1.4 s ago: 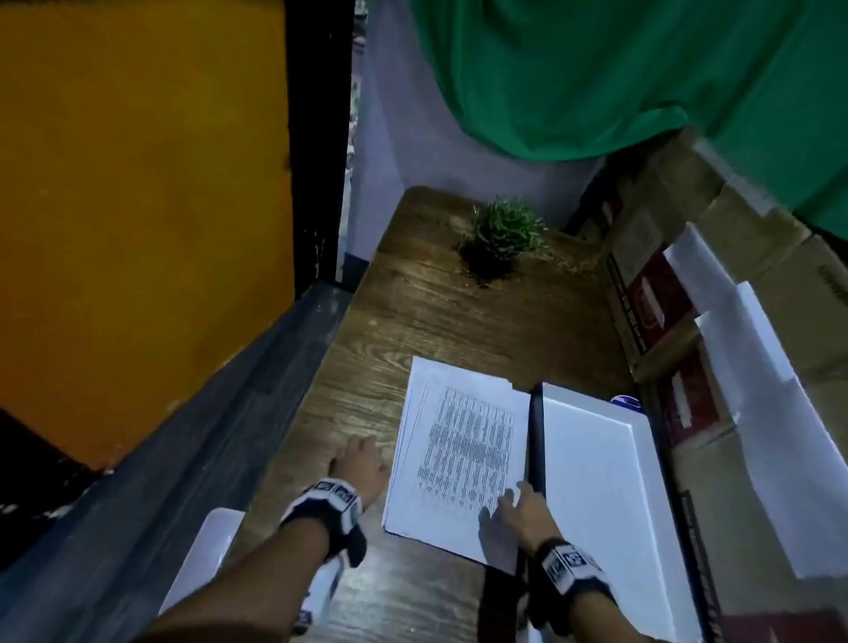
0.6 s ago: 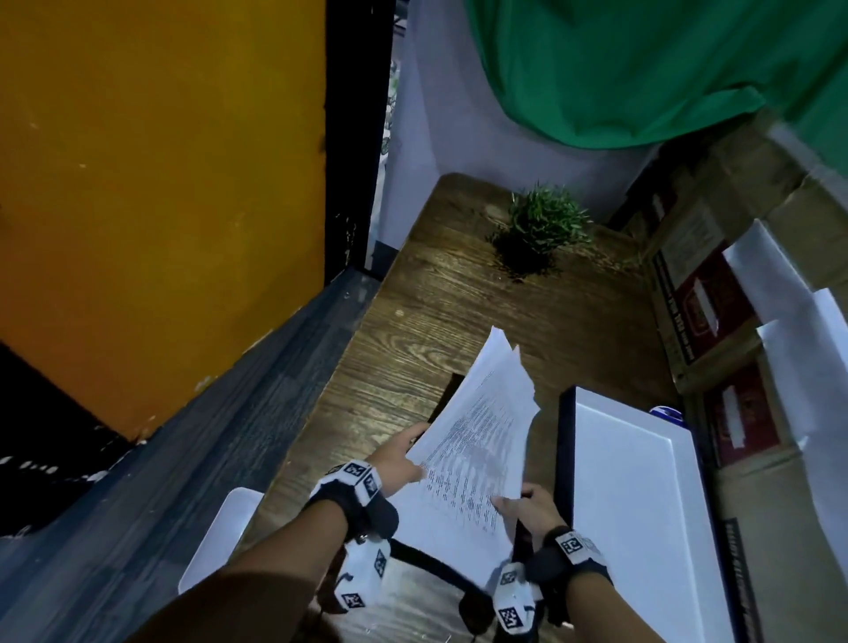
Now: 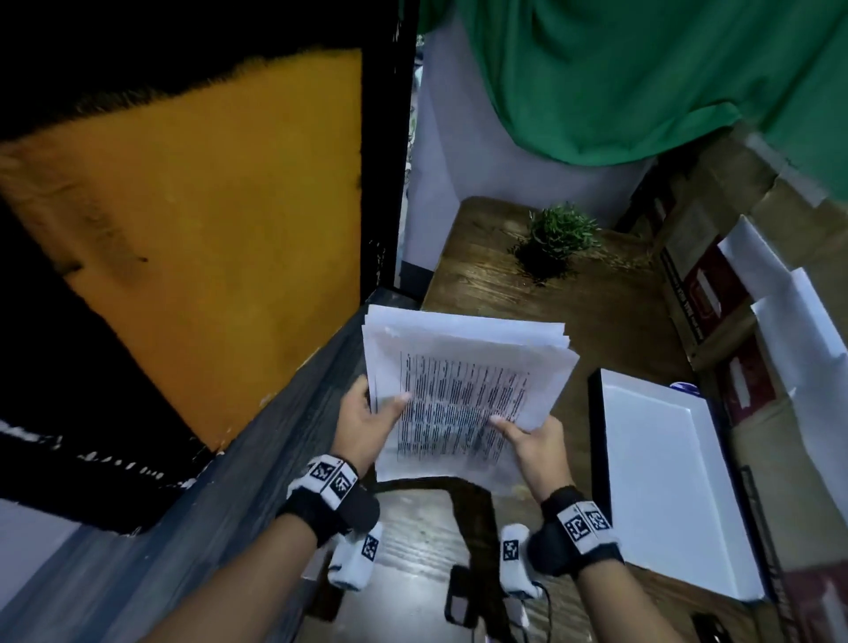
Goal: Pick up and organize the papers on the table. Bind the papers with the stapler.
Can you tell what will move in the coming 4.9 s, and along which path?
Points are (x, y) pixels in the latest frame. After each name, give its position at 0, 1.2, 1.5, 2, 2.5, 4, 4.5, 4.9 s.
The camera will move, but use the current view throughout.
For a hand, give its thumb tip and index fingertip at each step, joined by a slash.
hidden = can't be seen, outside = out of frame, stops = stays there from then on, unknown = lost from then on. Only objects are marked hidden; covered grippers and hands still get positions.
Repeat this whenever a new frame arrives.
stack of printed papers: (461, 398) (456, 441) (453, 450) (450, 443) (446, 465) (498, 437) (497, 436) (475, 455)
black stapler: (710, 628) (710, 628) (710, 628) (710, 628) (710, 628) (720, 642) (671, 533) (549, 464)
left hand: (411, 396)/(399, 378) (391, 431)/(394, 413) (398, 440)/(392, 401) (390, 431)/(389, 398) (398, 435)/(399, 411) (466, 402)/(469, 375) (460, 406)/(464, 367) (452, 412)/(454, 377)
right hand: (494, 417)/(498, 403) (497, 458)/(497, 442) (498, 462)/(499, 444) (499, 453)/(504, 437) (509, 452)/(510, 430) outside/(708, 642) (601, 479)/(615, 462) (503, 436)/(485, 401)

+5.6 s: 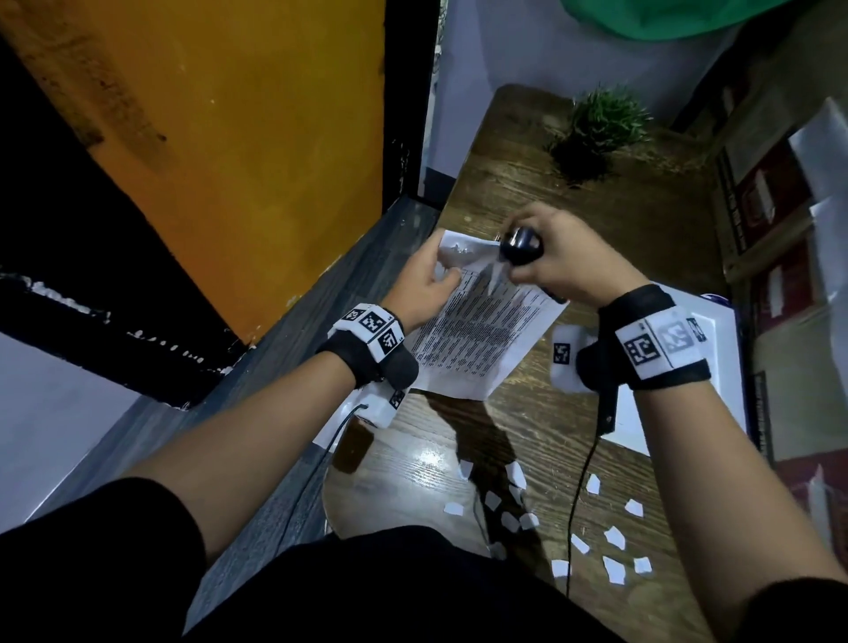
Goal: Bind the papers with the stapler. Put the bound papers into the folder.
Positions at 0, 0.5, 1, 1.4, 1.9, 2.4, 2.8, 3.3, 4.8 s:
stack of printed papers: (480, 318) (481, 304) (482, 303) (488, 308) (491, 300) (512, 320) (541, 322) (583, 305) (694, 370)
black stapler: (522, 247) (532, 216) (538, 216) (542, 224) (543, 224) (666, 304) (690, 491) hidden (700, 536)
left hand: (459, 268)/(466, 249) (462, 266)/(467, 240) (460, 263)/(465, 239) (471, 264)/(478, 245) (475, 284)/(483, 262) (480, 270)/(484, 242) (506, 271)/(509, 249) (555, 265)/(562, 241) (636, 381)/(639, 345)
right hand: (506, 275)/(503, 249) (526, 179)/(542, 187) (533, 178)/(552, 187) (519, 188)/(547, 199) (539, 187)/(540, 205) (636, 289)/(675, 285) (681, 500)/(708, 497) (659, 474)/(696, 457) (702, 416)/(698, 414)

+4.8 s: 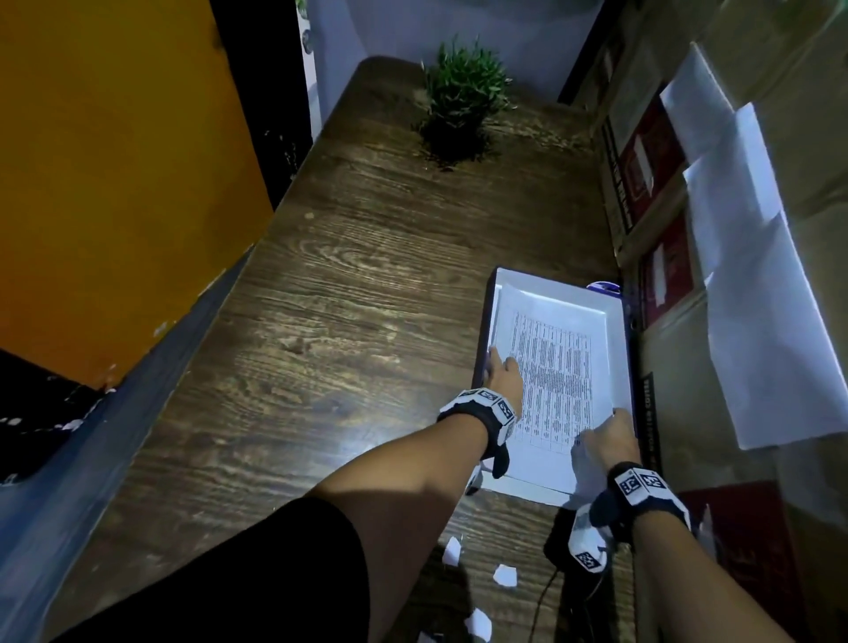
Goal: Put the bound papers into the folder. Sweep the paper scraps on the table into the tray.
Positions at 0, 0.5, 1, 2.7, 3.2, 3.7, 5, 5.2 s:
stack of printed papers: (554, 391) (504, 399) stops
white plastic tray: (165, 488) (165, 488) (165, 488) (135, 482) (150, 466) (162, 453) (153, 461) (152, 463)
white paper scraps: (474, 590) (474, 590) hidden (367, 608) (387, 600) (353, 606) (330, 603) (330, 603)

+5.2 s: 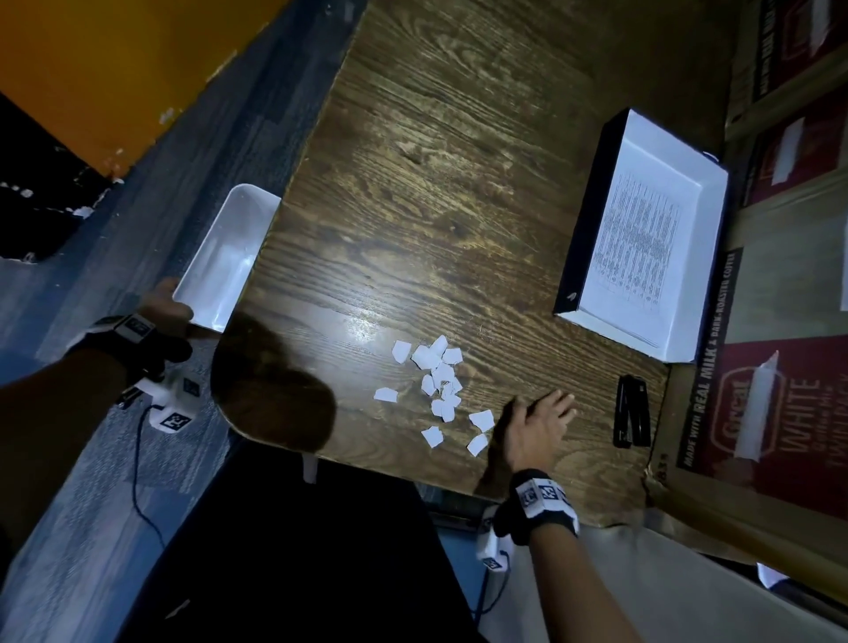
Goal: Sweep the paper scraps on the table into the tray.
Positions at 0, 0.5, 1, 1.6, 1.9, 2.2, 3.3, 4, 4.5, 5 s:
white plastic tray: (227, 257) (228, 260) (228, 259) (233, 258) (233, 258) (230, 257) (228, 257) (224, 263) (222, 265) (220, 275)
white paper scraps: (440, 387) (440, 387) (416, 366) (416, 333) (419, 338) (419, 338) (382, 340) (339, 326) (317, 320) (323, 327)
left hand: (195, 322)/(218, 299) (186, 319)/(220, 295) (190, 319)/(198, 292) (191, 316)/(200, 290) (193, 316)/(209, 287) (196, 317)/(205, 289) (181, 318)/(186, 286) (196, 321)/(208, 304) (170, 325)/(193, 312) (173, 333)/(169, 303)
right hand: (525, 403)/(560, 398) (520, 395)/(494, 407) (446, 351)/(427, 394) (393, 337)/(376, 363) (520, 339)/(508, 322) (489, 335)/(524, 326) (437, 354)/(472, 328) (352, 322)/(389, 289) (306, 331)/(344, 296) (323, 351)/(368, 324)

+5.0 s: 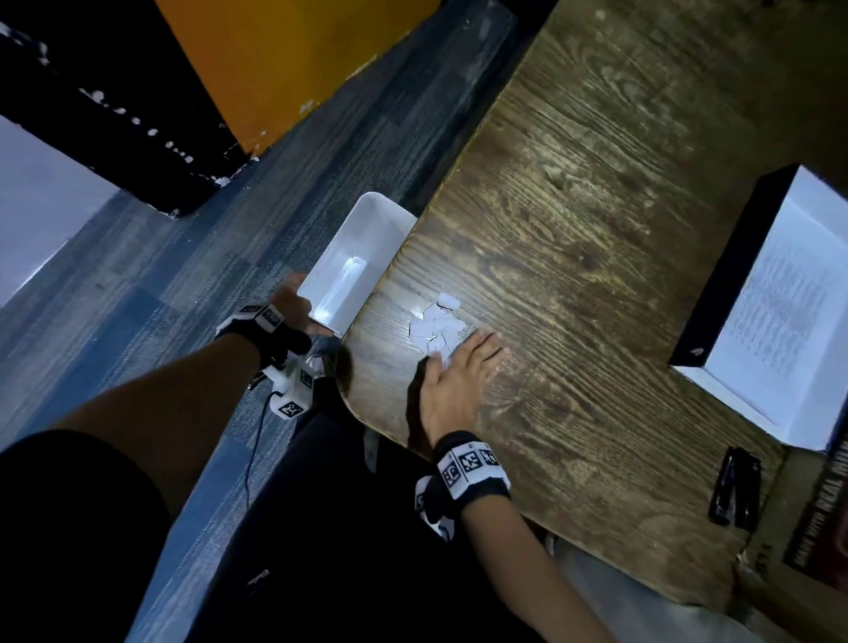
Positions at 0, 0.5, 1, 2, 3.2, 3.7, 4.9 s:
white plastic tray: (355, 262) (355, 260) (358, 249) (359, 229) (365, 225) (362, 214) (362, 216)
white paper scraps: (437, 329) (437, 340) (438, 271) (340, 247) (345, 240) (340, 237) (339, 244)
left hand: (307, 307)/(309, 280) (305, 314)/(325, 290) (314, 302)/(328, 286) (305, 290)/(320, 275) (311, 279)/(319, 249) (301, 276)/(312, 245) (306, 267)/(313, 237)
right hand: (439, 353)/(483, 336) (447, 375)/(431, 400) (468, 263)/(438, 294) (343, 264)/(379, 231) (385, 243)/(424, 219) (342, 282)/(329, 270) (344, 290)/(332, 288)

